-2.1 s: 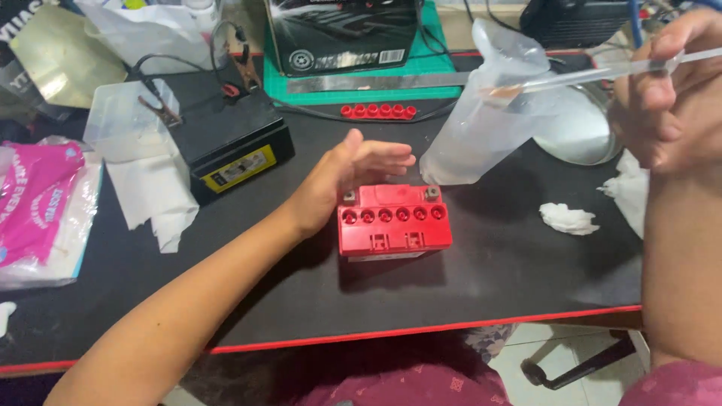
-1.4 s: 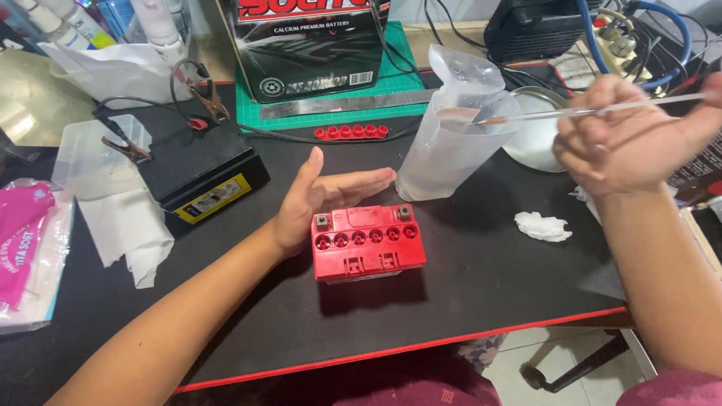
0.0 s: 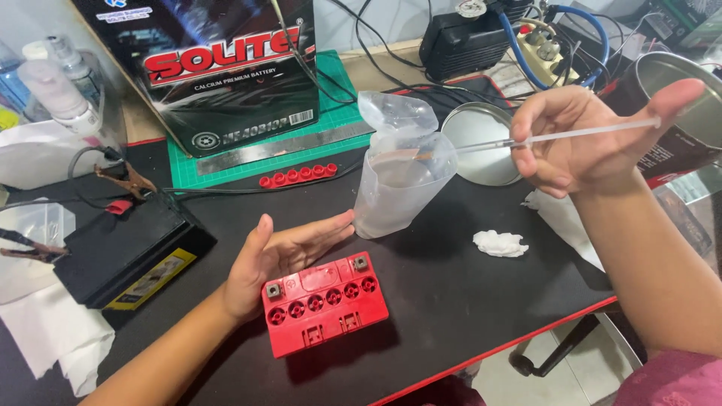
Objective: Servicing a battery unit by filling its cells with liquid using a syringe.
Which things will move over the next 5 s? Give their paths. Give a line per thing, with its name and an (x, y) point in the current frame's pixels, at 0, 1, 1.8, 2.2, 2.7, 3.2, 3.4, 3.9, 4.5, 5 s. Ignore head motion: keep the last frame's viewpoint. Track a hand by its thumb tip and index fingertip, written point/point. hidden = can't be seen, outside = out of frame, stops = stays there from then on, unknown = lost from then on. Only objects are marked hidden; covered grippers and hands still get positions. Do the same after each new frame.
thin clear plastic syringe: (519, 142) (514, 148) (495, 154) (494, 156) (486, 161) (454, 220) (430, 259) (345, 290) (355, 275) (360, 278)
left hand: (267, 213)/(348, 222) (272, 220)/(351, 225) (273, 221)/(351, 227) (274, 220)/(352, 226) (274, 220)/(352, 226) (288, 221)/(337, 216) (305, 237)/(335, 221) (337, 294)/(341, 278) (350, 301)/(355, 287) (355, 303)/(356, 295)
right hand: (702, 92)/(517, 139) (657, 93)/(519, 151) (591, 123)/(524, 156) (573, 130)/(535, 153) (564, 137)/(534, 160) (502, 239)/(484, 232) (430, 264)/(414, 260) (349, 295)/(315, 288) (354, 278)/(358, 268) (365, 286)/(364, 281)

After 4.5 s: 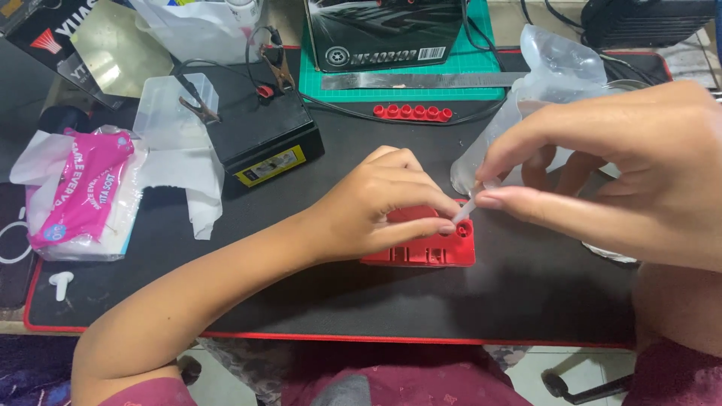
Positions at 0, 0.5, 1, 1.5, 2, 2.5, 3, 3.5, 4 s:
right hand: (481, 201)/(487, 193) (487, 213)/(488, 208) (500, 197)/(499, 202) (499, 189)/(498, 195) (502, 180)/(493, 183) (496, 201)/(493, 203) (484, 197)/(482, 199) (494, 201)/(494, 203) (483, 202)/(480, 190)

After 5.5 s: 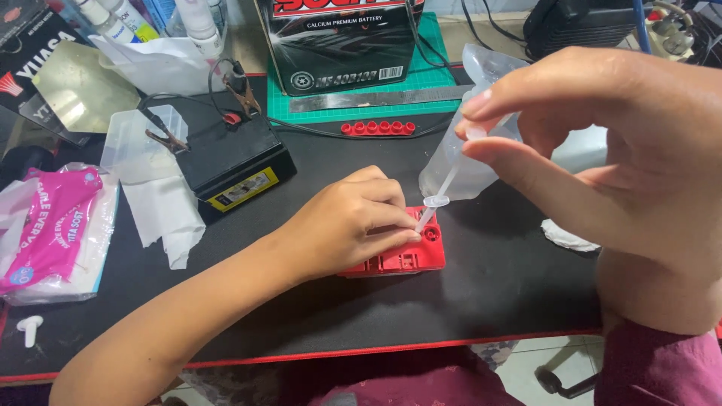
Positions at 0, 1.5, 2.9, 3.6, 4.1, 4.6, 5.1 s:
thin clear plastic syringe: (435, 201) (455, 192) (441, 194) (434, 195) (421, 196) (433, 203) (528, 145)
left hand: (417, 239)/(416, 230) (414, 238)/(411, 232) (414, 233)/(416, 224) (413, 233)/(415, 223) (413, 232)/(411, 224) (411, 238)/(414, 224) (355, 150)/(409, 181)
right hand: (469, 142)/(472, 127) (520, 124)/(507, 113) (496, 128)/(478, 135) (469, 123)/(477, 142) (449, 184)/(452, 126) (461, 138)/(422, 213) (701, 2)/(506, 150)

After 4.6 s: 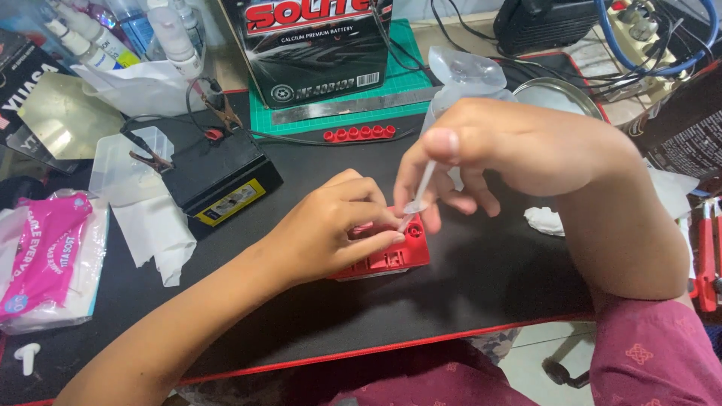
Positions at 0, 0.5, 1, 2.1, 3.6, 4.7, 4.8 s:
thin clear plastic syringe: (415, 205) (493, 143) (647, 41) (610, 87) (598, 89) (590, 89) (589, 89)
left hand: (398, 241)/(401, 227) (339, 159)/(395, 185) (344, 162)/(404, 186) (351, 165)/(407, 192) stops
right hand: (429, 142)/(404, 215) (618, 4)/(477, 149) outside/(654, 29) outside/(632, 79) outside/(619, 85) outside/(630, 78) (719, 36)/(629, 79)

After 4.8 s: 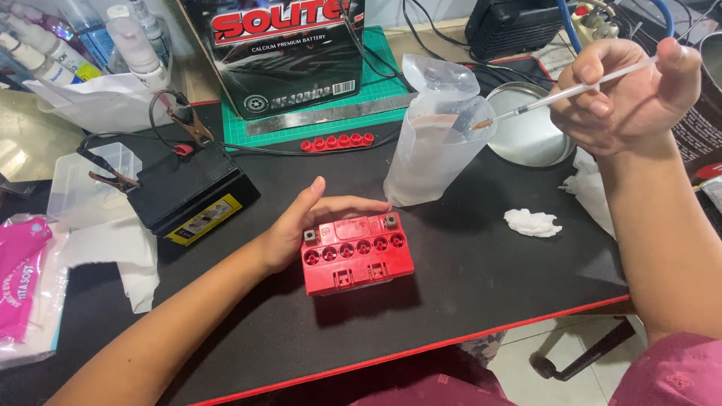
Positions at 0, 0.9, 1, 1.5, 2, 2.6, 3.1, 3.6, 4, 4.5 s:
thin clear plastic syringe: (555, 97) (547, 100) (546, 101) (537, 101) (517, 123) (514, 169) (386, 226) (373, 230) (370, 231) (377, 226)
left hand: (324, 178)/(387, 208) (325, 178)/(386, 208) (325, 179)/(387, 208) (326, 179)/(387, 209) (326, 179)/(388, 209) (332, 184)/(385, 218) (329, 184)/(384, 218) (327, 184)/(383, 219) (331, 187)/(379, 213) (371, 242)/(375, 236)
right hand: (672, 45)/(592, 87) (636, 57)/(586, 84) (633, 58)/(583, 83) (618, 68)/(581, 87) (586, 100)/(561, 114) (571, 121)/(546, 116) (397, 218)/(389, 220) (386, 226)/(370, 230) (381, 230)/(365, 234) (385, 224)/(378, 218)

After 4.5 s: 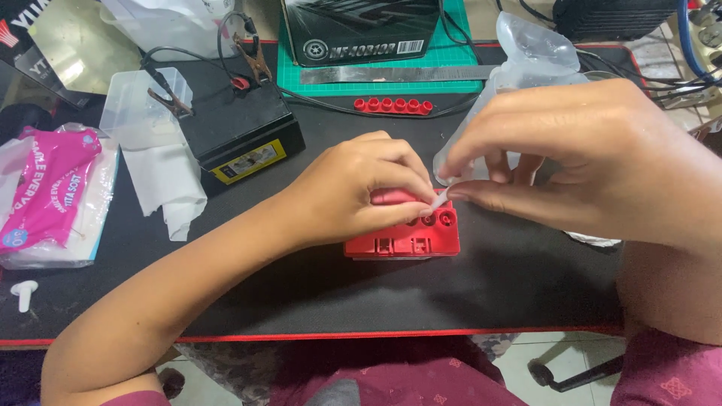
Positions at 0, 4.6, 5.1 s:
thin clear plastic syringe: (444, 194) (459, 181) (459, 181)

